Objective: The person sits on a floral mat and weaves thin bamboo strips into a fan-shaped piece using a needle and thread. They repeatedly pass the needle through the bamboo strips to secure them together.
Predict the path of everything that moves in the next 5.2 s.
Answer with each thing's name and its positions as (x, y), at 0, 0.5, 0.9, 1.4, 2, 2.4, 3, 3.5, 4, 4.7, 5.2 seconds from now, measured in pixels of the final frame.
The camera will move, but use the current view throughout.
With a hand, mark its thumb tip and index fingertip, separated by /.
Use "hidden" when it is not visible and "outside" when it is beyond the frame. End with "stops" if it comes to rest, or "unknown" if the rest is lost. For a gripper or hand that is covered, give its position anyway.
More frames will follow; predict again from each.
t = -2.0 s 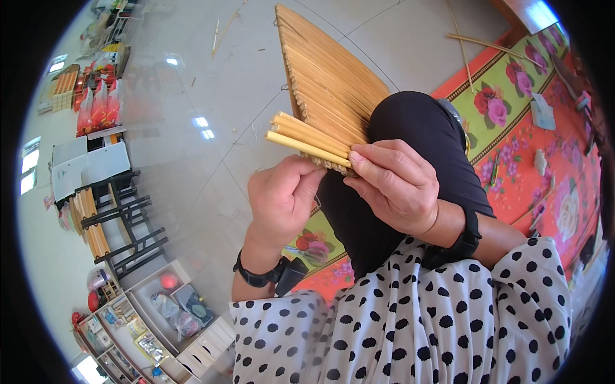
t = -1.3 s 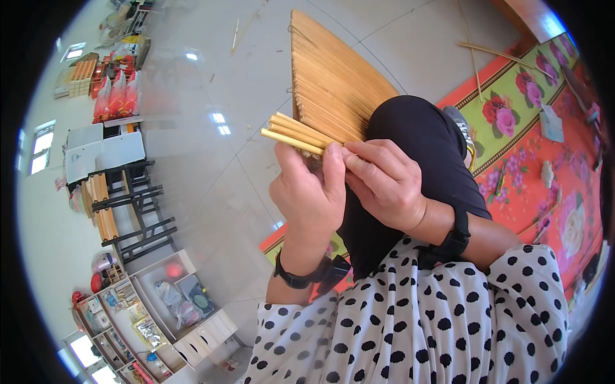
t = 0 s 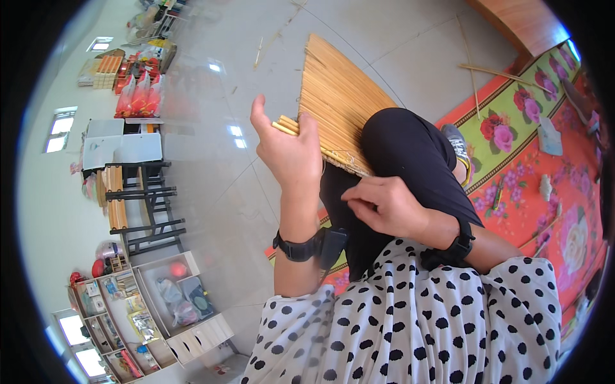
woven bamboo strip panel: (338, 106) (312, 138) (354, 98) (365, 120) (372, 136) (379, 118) (394, 103) (381, 106) (363, 100) (365, 105) (361, 108)
needle with white thread: (350, 161) hidden hidden hidden hidden hidden hidden hidden (396, 129) (367, 133) (278, 155)
left hand: (300, 113)/(259, 99) (238, 185)/(206, 187) (291, 185)/(294, 180) (395, 183)/(373, 156) (408, 162)/(397, 137) (441, 165)/(434, 126) (455, 180)/(447, 131) (444, 192)/(436, 147) (411, 127)/(403, 122) (323, 127)/(334, 129) (267, 150)/(272, 151)
right hand: (355, 206)/(348, 200) (322, 177)/(305, 186) (349, 129)/(352, 128) (383, 94)/(389, 99) (412, 114)/(421, 134) (429, 158)/(436, 126) (462, 121)/(465, 128) (446, 133)/(452, 132) (419, 139)/(427, 133) (423, 130)/(430, 127) (406, 135)/(414, 129)

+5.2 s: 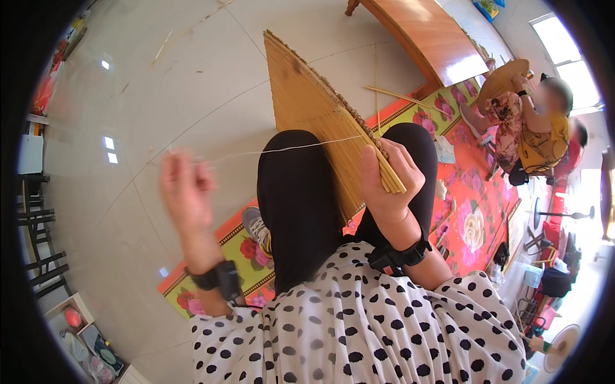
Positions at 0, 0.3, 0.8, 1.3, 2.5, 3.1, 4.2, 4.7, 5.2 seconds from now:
woven bamboo strip panel: (317, 113) (313, 103) (326, 95) (330, 92) (324, 111) stops
needle with white thread: (197, 162) (342, 141) (339, 136) (340, 143) (306, 119) (370, 140) stops
left hand: (184, 155)/(189, 157) (347, 144)/(343, 129) (336, 151)/(340, 157) (323, 136)/(332, 154) (309, 130)/(307, 117) (356, 165)/(362, 146) (358, 157)/(361, 146) (359, 158)/(362, 146) (356, 163)/(363, 149)
right hand: (365, 146)/(375, 141) (364, 148)/(374, 142) (361, 154)/(374, 139) (361, 158)/(374, 140) (391, 147)/(397, 138) (389, 153)/(396, 142) (386, 154)/(394, 142) stops

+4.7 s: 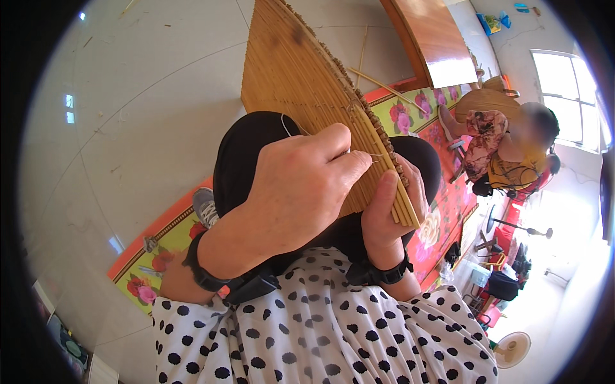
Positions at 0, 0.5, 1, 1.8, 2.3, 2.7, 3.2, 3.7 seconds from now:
woven bamboo strip panel: (311, 94) (310, 95) (301, 92) (312, 120) (311, 121) stops
needle with white thread: (375, 156) (373, 157) (336, 168) (280, 198) (282, 190) (266, 200) (269, 199) (282, 194)
left hand: (351, 170)/(359, 157) (346, 176)/(360, 161) (312, 176)/(329, 166) (269, 201)/(287, 187) (272, 200)/(288, 187) (250, 205)/(260, 199) (248, 204)/(263, 196) (264, 201)/(284, 193)
right hand: (382, 168)/(393, 154) (378, 170)/(391, 156) (338, 179)/(359, 160) (311, 218)/(337, 185) (310, 215)/(331, 184) (312, 214)/(334, 181) (308, 220)/(330, 183) (306, 224)/(328, 184)

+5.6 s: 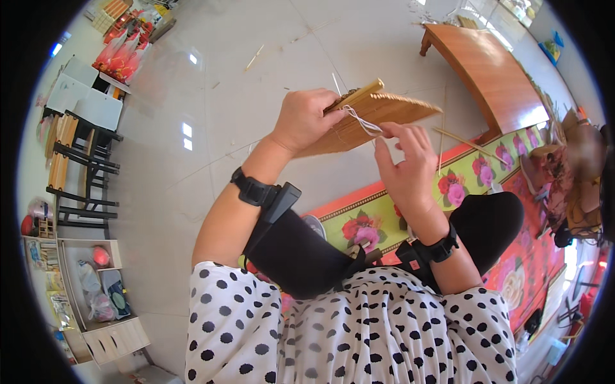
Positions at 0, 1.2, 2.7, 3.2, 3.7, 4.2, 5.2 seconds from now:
woven bamboo strip panel: (370, 119) (378, 127) (373, 133) (373, 128) stops
needle with white thread: (359, 119) hidden (273, 163) (406, 168) (405, 160) (391, 158) (402, 170)
left hand: (344, 113)/(335, 110) (412, 166)/(410, 157) (248, 145)/(250, 142) (398, 172)/(396, 166) (403, 154)/(406, 157) (383, 146)/(388, 145) (390, 177)/(392, 167)
right hand: (381, 140)/(385, 126) (421, 149)/(424, 157) (414, 156)/(426, 159) (421, 163)/(431, 169) (424, 166)/(432, 172) (425, 166)/(433, 173) (415, 177)/(425, 175)

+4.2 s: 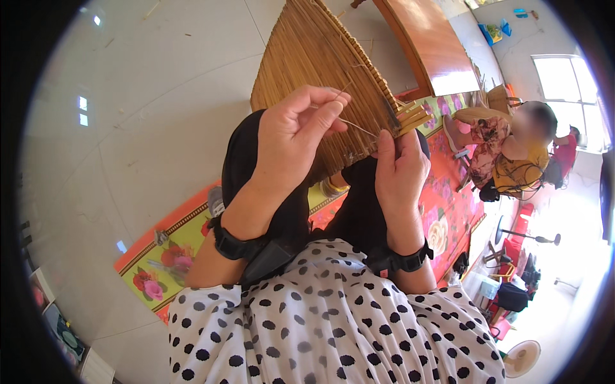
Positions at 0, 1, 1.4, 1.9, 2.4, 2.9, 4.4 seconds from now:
woven bamboo strip panel: (321, 79) (316, 80) (313, 77) (313, 77) (313, 76) (315, 76) (269, 88)
needle with white thread: (348, 122) (360, 138) (371, 140) (370, 140) (370, 141) (370, 141) (231, 165)
left hand: (337, 105)/(343, 104) (340, 146)/(347, 134) (345, 154)/(357, 142) (349, 154)/(350, 150) (344, 155)/(355, 142) (341, 153)/(353, 141) (220, 166)/(221, 155)
right hand: (379, 131)/(388, 140) (365, 143)/(375, 141) (370, 143)/(379, 144) (368, 144)/(378, 144) (366, 145)/(376, 145) (364, 145)/(375, 144) (261, 159)/(276, 126)

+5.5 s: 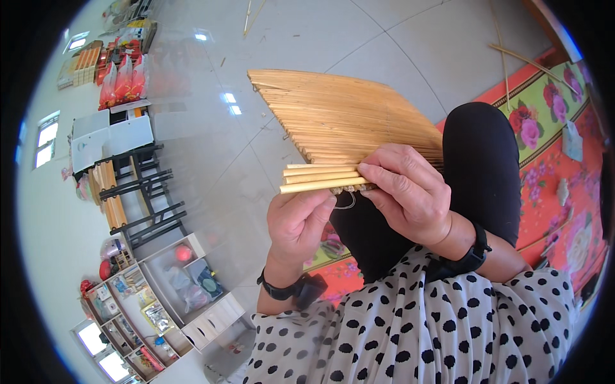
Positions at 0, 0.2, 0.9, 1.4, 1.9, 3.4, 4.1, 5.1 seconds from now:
woven bamboo strip panel: (346, 118) (344, 116) (343, 125) (345, 126) (345, 127) (350, 128) (383, 149) (419, 108)
needle with white thread: (340, 195) (340, 192) (344, 199) (335, 200) hidden (353, 197) (345, 213) hidden
left hand: (334, 200)/(328, 191) (335, 199)/(331, 185) (333, 195)/(326, 179) (322, 196)/(319, 185) (327, 189)/(326, 179) (338, 192)/(335, 183) (312, 170)/(315, 141) (465, 177)/(470, 128)
right hand: (365, 189)/(364, 166) (365, 186)/(364, 163) (360, 193)/(358, 171) (359, 196)/(357, 175) (364, 196)/(363, 172) (366, 194)/(367, 174) (396, 180)/(390, 167) (480, 122)/(496, 120)

